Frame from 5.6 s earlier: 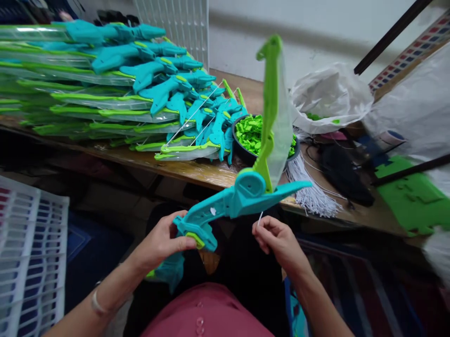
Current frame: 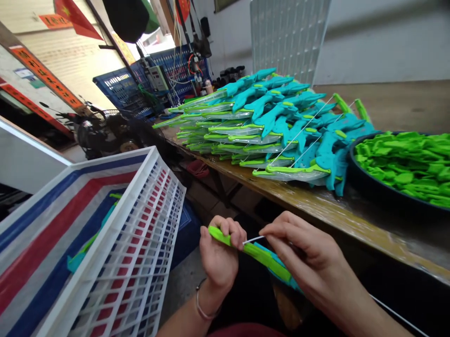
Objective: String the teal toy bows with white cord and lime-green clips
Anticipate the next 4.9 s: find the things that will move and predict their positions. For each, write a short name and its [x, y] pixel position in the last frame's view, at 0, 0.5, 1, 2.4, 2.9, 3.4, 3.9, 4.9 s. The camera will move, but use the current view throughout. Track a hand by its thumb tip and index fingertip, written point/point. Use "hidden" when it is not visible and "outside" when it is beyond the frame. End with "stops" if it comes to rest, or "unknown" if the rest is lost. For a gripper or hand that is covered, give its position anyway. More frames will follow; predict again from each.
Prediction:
teal and green toy bow: [288, 276] [221, 253] [215, 262] hidden [236, 253] [238, 291] [262, 323] [264, 317]
white cord: [255, 240] [225, 251] [221, 259] hidden hidden [248, 244] [258, 255] [268, 263]
left hand: [203, 223]/[227, 238] [203, 239]/[225, 257] [201, 247]/[222, 263] unknown
right hand: [269, 235]/[259, 244] [240, 251]/[232, 259] [237, 252]/[224, 257] unknown

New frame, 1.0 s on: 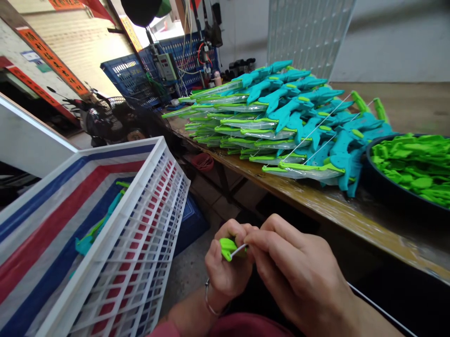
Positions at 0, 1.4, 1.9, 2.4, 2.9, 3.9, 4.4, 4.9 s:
teal and green toy bow: [231, 251] hidden [250, 245] [250, 280] [274, 313] [276, 307] [277, 310] [278, 311]
white cord: [239, 249] hidden hidden [261, 237] [271, 249] [281, 256] [278, 258] [275, 239]

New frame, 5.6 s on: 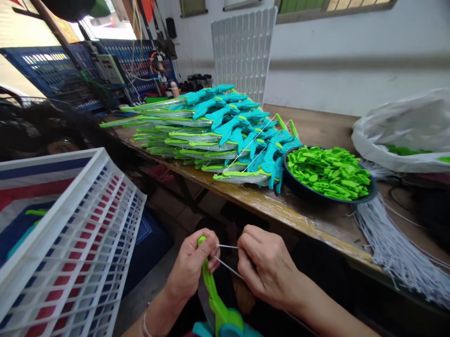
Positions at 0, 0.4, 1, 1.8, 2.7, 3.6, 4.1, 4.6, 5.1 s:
teal and green toy bow: [225, 323] [221, 312] [217, 330] [322, 159] hidden [280, 149] stops
white cord: [229, 266] [251, 283] [243, 284] [233, 151] hidden [237, 129] stops
teal and green toy bow: hidden hidden hidden hidden hidden hidden hidden [131, 157] [193, 214]
left hand: [216, 235]/[212, 254] [212, 241]/[208, 259] [206, 254]/[203, 271] [145, 160]/[162, 172] outside unknown
right hand: [242, 248]/[243, 262] [278, 232]/[278, 245] [220, 276]/[229, 287] [207, 234]/[197, 202] unknown

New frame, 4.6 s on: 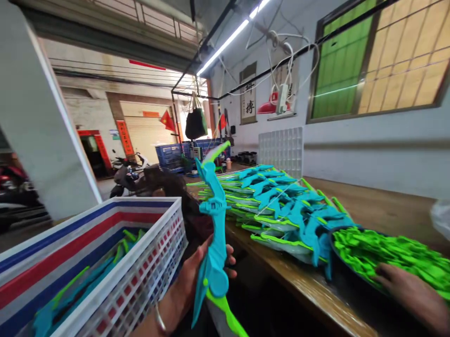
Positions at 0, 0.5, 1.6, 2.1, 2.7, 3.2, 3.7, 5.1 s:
teal and green toy bow: [214, 206] [236, 251] [280, 274] [286, 273] outside outside outside outside
lime-green clip: hidden hidden [286, 276] [291, 276] outside outside outside outside
left hand: [209, 248]/[223, 241] [243, 259]/[251, 262] [282, 281]/[282, 273] [294, 280]/[293, 277] outside outside outside outside

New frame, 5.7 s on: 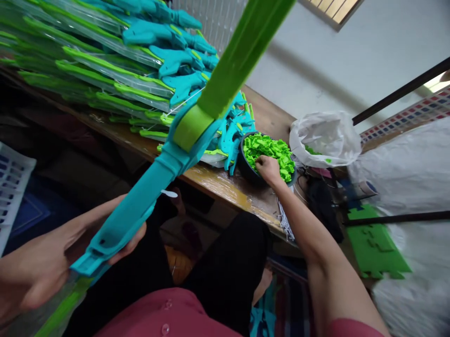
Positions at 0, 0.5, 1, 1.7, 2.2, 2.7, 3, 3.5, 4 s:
teal and green toy bow: [189, 233] [159, 197] [179, 190] [192, 202] [192, 204] [191, 212] [190, 216] [194, 222] [182, 236]
lime-green clip: hidden hidden [248, 179] [206, 205] [201, 205] [197, 215] [194, 218] [195, 229] [182, 241]
right hand: [257, 163]/[254, 162] [252, 154]/[256, 160] [251, 168]/[242, 171] [206, 213]/[211, 207] [209, 210]/[207, 206] [196, 219]/[200, 209] [195, 221]/[199, 214] [223, 221]/[224, 221] [283, 210]/[277, 210]

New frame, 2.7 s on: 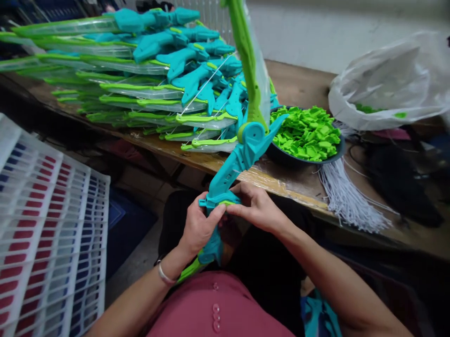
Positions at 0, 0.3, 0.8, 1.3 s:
teal and green toy bow: [219, 201] [219, 205] [224, 210] [216, 224]
lime-green clip: [225, 203] [223, 207] [226, 216] [217, 228]
left hand: [225, 203]/[221, 203] [225, 206]/[220, 204] [227, 212]/[225, 207] [219, 240]/[221, 218]
right hand: [224, 207]/[227, 198] [224, 209]/[228, 203] [254, 208]/[256, 208] [329, 191]/[322, 191]

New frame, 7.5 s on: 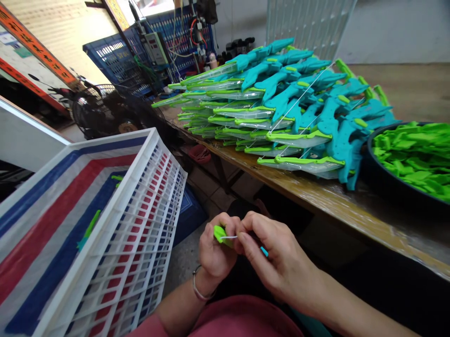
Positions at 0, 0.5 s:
teal and green toy bow: [292, 304] [278, 297]
left hand: [211, 221]/[231, 242] [218, 210]/[244, 213]
right hand: [241, 234]/[239, 247] [238, 233]/[228, 223]

